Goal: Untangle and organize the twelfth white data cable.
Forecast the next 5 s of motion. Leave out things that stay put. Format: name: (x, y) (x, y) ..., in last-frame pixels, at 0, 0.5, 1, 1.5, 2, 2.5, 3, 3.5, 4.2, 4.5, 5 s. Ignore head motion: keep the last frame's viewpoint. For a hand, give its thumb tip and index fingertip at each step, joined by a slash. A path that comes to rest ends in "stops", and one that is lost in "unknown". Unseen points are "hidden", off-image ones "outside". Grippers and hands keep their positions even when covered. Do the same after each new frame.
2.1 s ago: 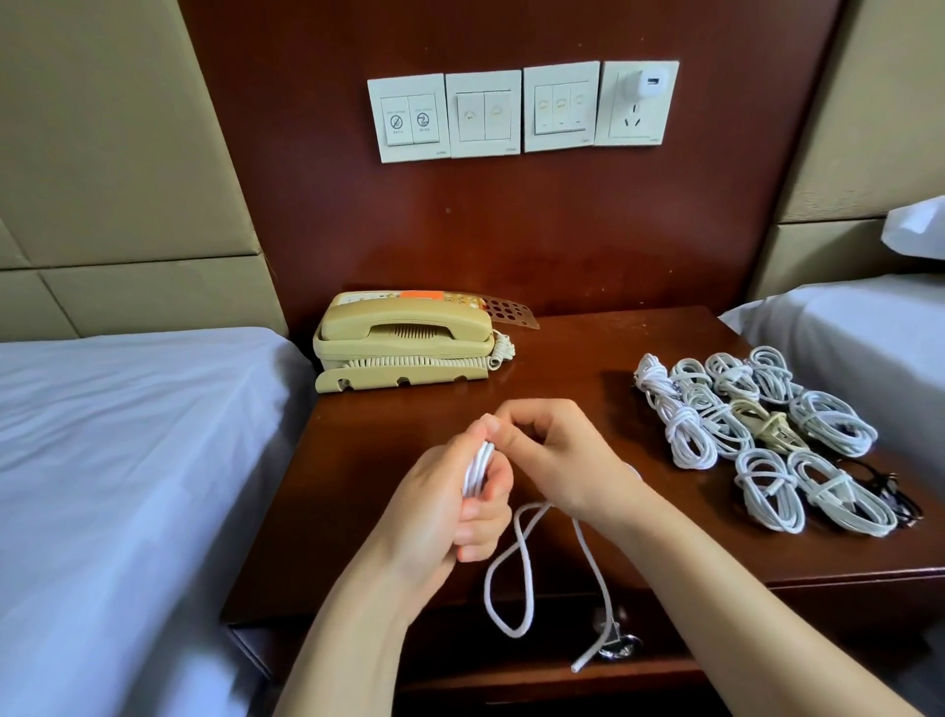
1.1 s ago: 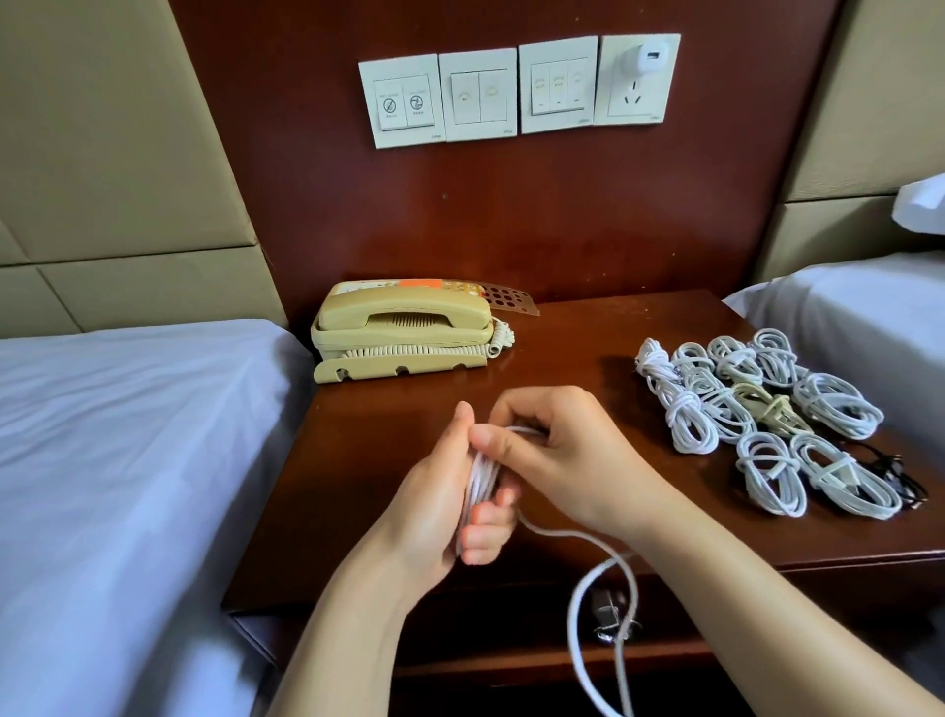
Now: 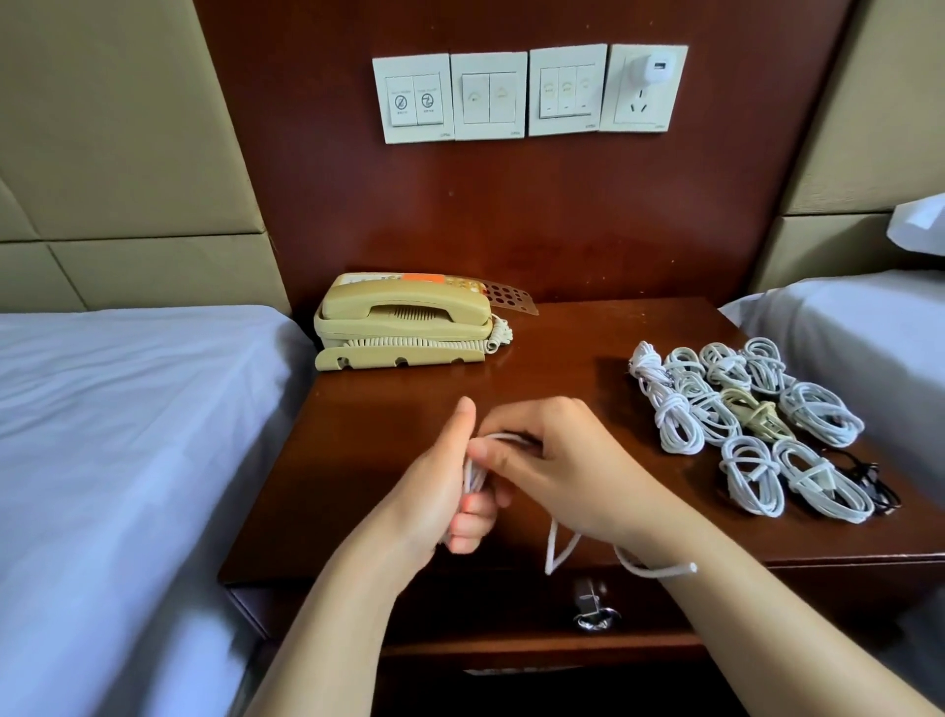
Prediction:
white data cable: (474, 469) (459, 445) (421, 440) (425, 492) (465, 464) (507, 474) (475, 451) (482, 496) (500, 452) (489, 443) (490, 436)
left hand: (469, 393)/(493, 497) (466, 398)/(457, 471) (408, 385)/(426, 435) (374, 372)/(422, 426) (442, 401)/(463, 470) (528, 422)/(499, 501) (488, 403)/(469, 469) (521, 421)/(519, 486) (452, 391)/(500, 407) (438, 383)/(477, 435) (446, 377)/(475, 441)
right hand: (466, 441)/(477, 474) (482, 424)/(511, 477) (450, 493)/(466, 521) (429, 497)/(466, 527) (501, 401)/(517, 438) (533, 396)/(541, 430) (483, 436)/(479, 428) (489, 439)/(505, 459) (496, 397)/(506, 442) (487, 391)/(511, 445) (510, 373)/(526, 444)

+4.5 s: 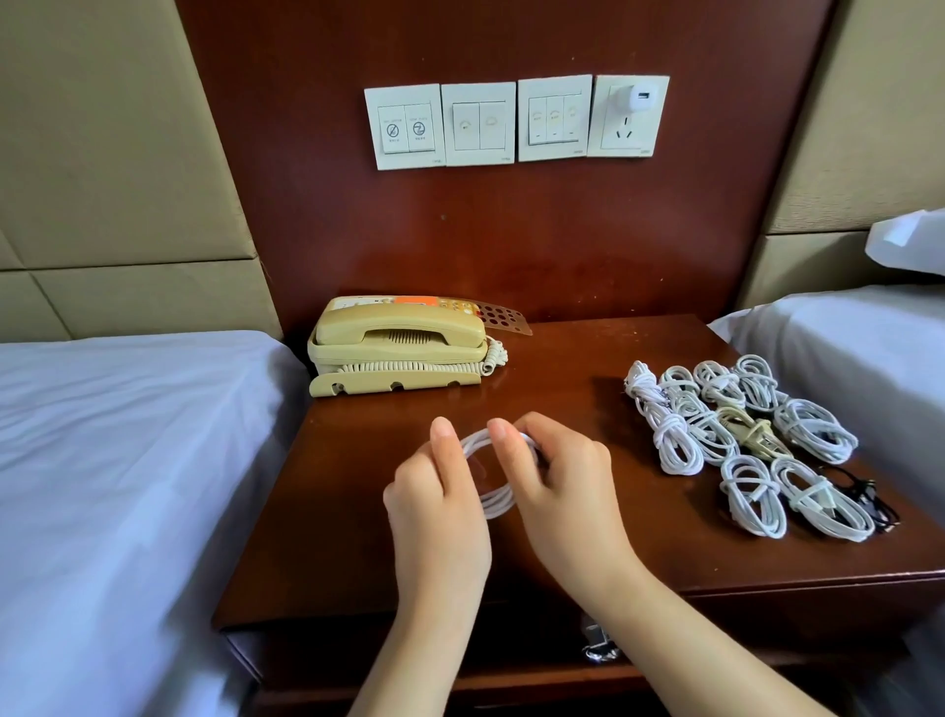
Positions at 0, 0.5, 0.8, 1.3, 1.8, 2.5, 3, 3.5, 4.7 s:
white data cable: (492, 473) (493, 467) (484, 478) (437, 462) (497, 508) (449, 457) (493, 517) (468, 441) (477, 433)
left hand: (439, 412)/(479, 465) (447, 407)/(478, 472) (439, 406)/(462, 478) (379, 390)/(409, 461) (484, 431)/(482, 496) (406, 410)/(436, 466) (476, 447)/(478, 499) (446, 424)/(462, 453) (477, 433)/(499, 426)
right hand: (488, 420)/(514, 474) (512, 402)/(530, 473) (508, 416)/(529, 460) (438, 515)/(455, 538) (478, 458)/(532, 492) (446, 508)/(488, 531) (479, 471)/(500, 494) (482, 462)/(519, 502) (497, 442)/(491, 443)

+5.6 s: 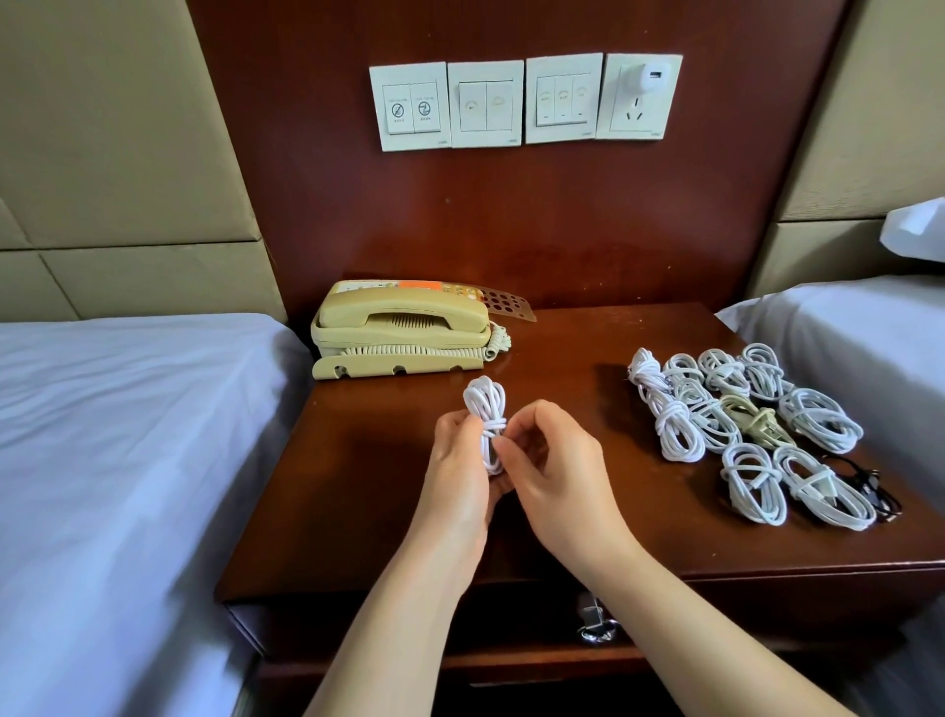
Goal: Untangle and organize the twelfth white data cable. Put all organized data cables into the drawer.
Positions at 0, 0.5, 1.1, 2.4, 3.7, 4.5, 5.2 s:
white data cable: (487, 423) (480, 411) (480, 406) (493, 432) (710, 488) (717, 498) (717, 498)
wooden drawer with ring pull: (594, 618) (594, 618) (594, 618) (594, 618) (594, 618) (594, 618) (584, 599)
left hand: (479, 416)/(499, 405) (471, 424)/(499, 421) (478, 420)/(511, 417) (477, 414)/(522, 429) (702, 475)/(704, 481) (623, 570)/(587, 500) (555, 669)/(522, 554)
right hand: (497, 439)/(505, 444) (491, 425)/(497, 430) (490, 419)/(500, 430) (508, 440)/(514, 444) (709, 471)/(717, 464) (682, 566)/(681, 575) (596, 606)/(595, 625)

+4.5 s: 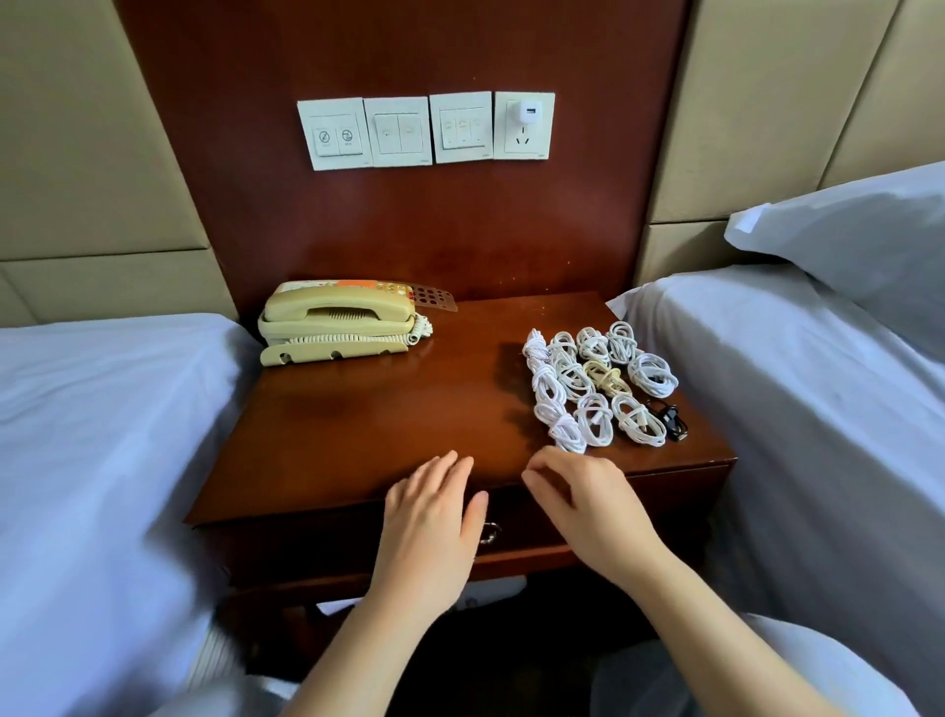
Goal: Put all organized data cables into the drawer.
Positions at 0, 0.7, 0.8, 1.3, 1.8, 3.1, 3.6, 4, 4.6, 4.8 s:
white data cable: (564, 430) (564, 430) (564, 430) (564, 430) (564, 430) (566, 432) (447, 475) (283, 622) (253, 699) (256, 701)
coiled white cable: (595, 420) (595, 420) (595, 420) (595, 420) (595, 420) (594, 427) (500, 469) (346, 621) (297, 695) (306, 680)
wooden drawer with ring pull: (489, 523) (478, 523) (477, 525) (480, 559) (493, 632) outside stops
left hand: (482, 478)/(468, 438) (439, 552)/(415, 476) (438, 551)/(414, 478) (454, 553)/(419, 479) (459, 588)/(462, 583) (590, 457)/(560, 387) (476, 514)/(470, 434) (308, 664)/(318, 579) (286, 658)/(304, 630) (307, 603)/(328, 581)
right hand: (521, 472)/(523, 479) (482, 519)/(483, 534) (482, 522)/(474, 536) (512, 557)/(524, 584) (500, 553)/(517, 568) (588, 416)/(583, 411) (489, 457)/(494, 454) (332, 609)/(346, 600) (296, 669)/(290, 670) (334, 605)/(335, 612)

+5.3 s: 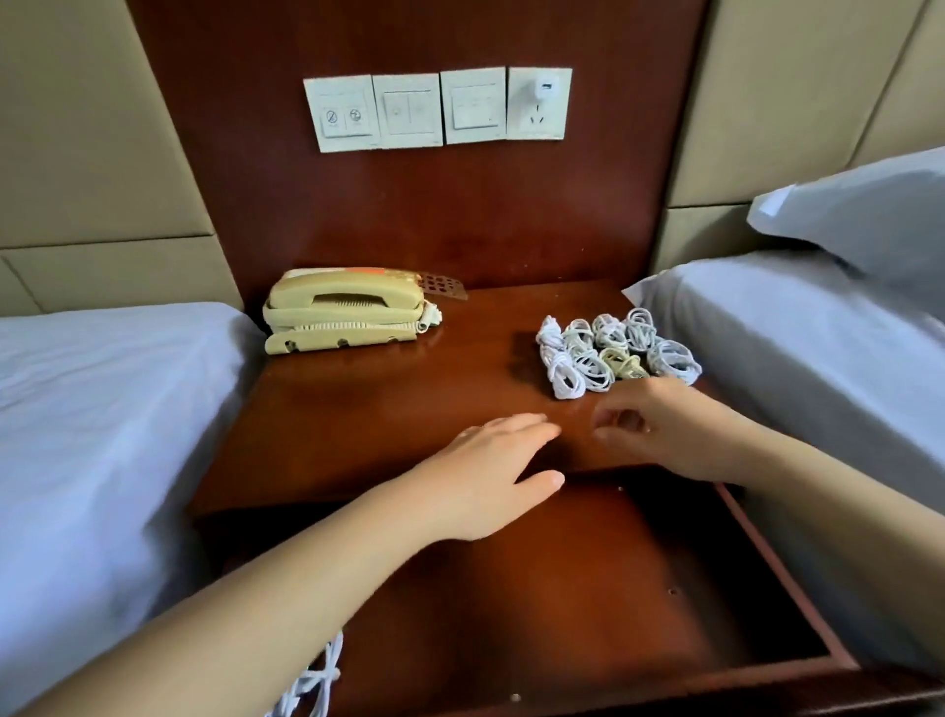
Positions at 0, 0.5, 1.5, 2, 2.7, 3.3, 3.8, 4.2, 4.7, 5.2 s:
coiled white cable: (666, 407) (669, 409) (481, 536) (372, 670) (367, 677) stops
coiled black cable: (700, 410) (699, 412) (547, 529) (417, 670) stops
coiled white cable: (564, 374) (564, 374) (564, 374) (564, 374) (564, 374) (569, 383) (518, 470) (451, 642) (455, 653) (455, 653)
coiled off-white cable: (594, 370) (594, 370) (594, 370) (594, 370) (594, 370) (600, 389) (579, 472) (507, 628) (499, 643) (499, 643)
left hand: (564, 464)/(566, 408) (697, 432)/(661, 365) (517, 567)/(508, 500) (397, 658)/(406, 601) (545, 404)/(545, 375) (557, 365)/(568, 345) (511, 443)/(519, 442) (458, 612)/(463, 606) (488, 537)/(484, 547) (639, 404)/(607, 356)
right hand: (594, 433)/(596, 440) (687, 404)/(670, 386) (525, 516)/(527, 518) (411, 638)/(405, 646) (596, 381)/(584, 380) (594, 367)/(591, 374) (562, 452)/(565, 456) (494, 595)/(488, 605) (534, 525)/(532, 536) (678, 370)/(671, 360)

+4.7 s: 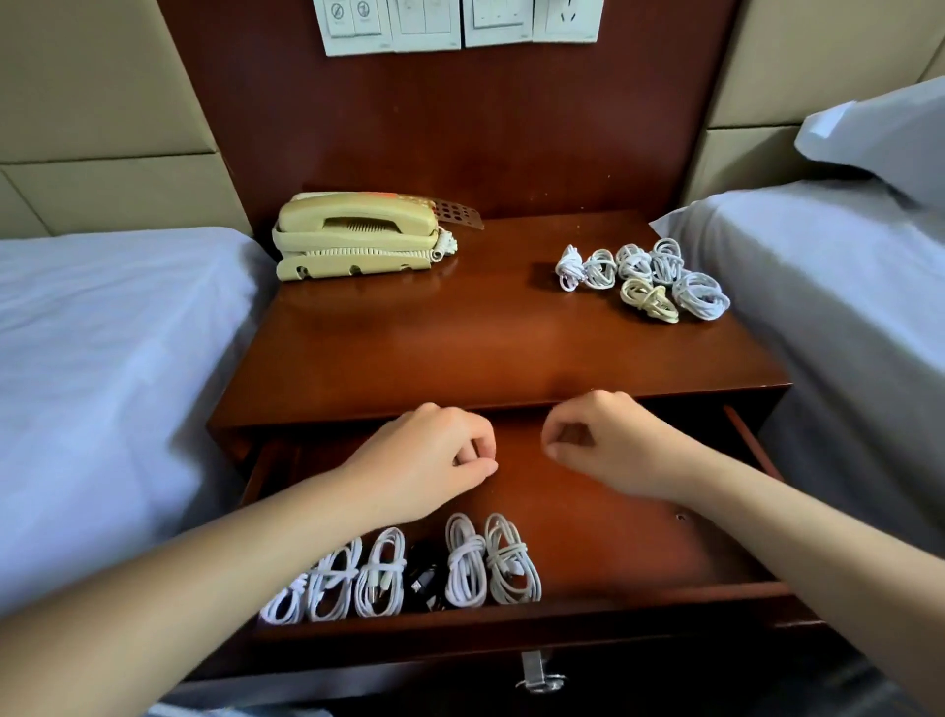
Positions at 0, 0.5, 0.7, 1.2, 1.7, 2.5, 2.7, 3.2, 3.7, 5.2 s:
coiled beige cable: (648, 299) (648, 299) (648, 299) (658, 319) (597, 424) (536, 553) (536, 553) (536, 553) (536, 553) hidden
coiled thick white cable: (700, 294) (700, 294) (697, 295) (697, 319) (652, 428) (591, 550) stops
small coiled white cable: (570, 268) (570, 268) (570, 268) (570, 268) (570, 268) (570, 268) (570, 268) (572, 267) (566, 280) (653, 545)
small coiled white cable: (600, 269) (600, 269) (600, 269) (600, 269) (600, 269) (600, 269) (600, 269) (600, 267) (594, 292) (692, 534)
left hand: (500, 458)/(496, 467) (659, 336)/(629, 287) (686, 319)/(648, 266) (685, 324)/(659, 279) (649, 454)/(626, 380) (577, 445)/(587, 451) (586, 346)/(592, 347) (578, 286)/(561, 244) (576, 285)/(567, 257) (660, 518)/(633, 511)
right hand: (546, 449)/(543, 458) (702, 303)/(696, 293) (701, 292)/(698, 278) (698, 308)/(692, 311) (645, 413)/(650, 417) (599, 449)/(596, 451) (608, 349)/(601, 348) (602, 280)/(605, 247) (596, 281)/(591, 275) (678, 520)/(678, 514)

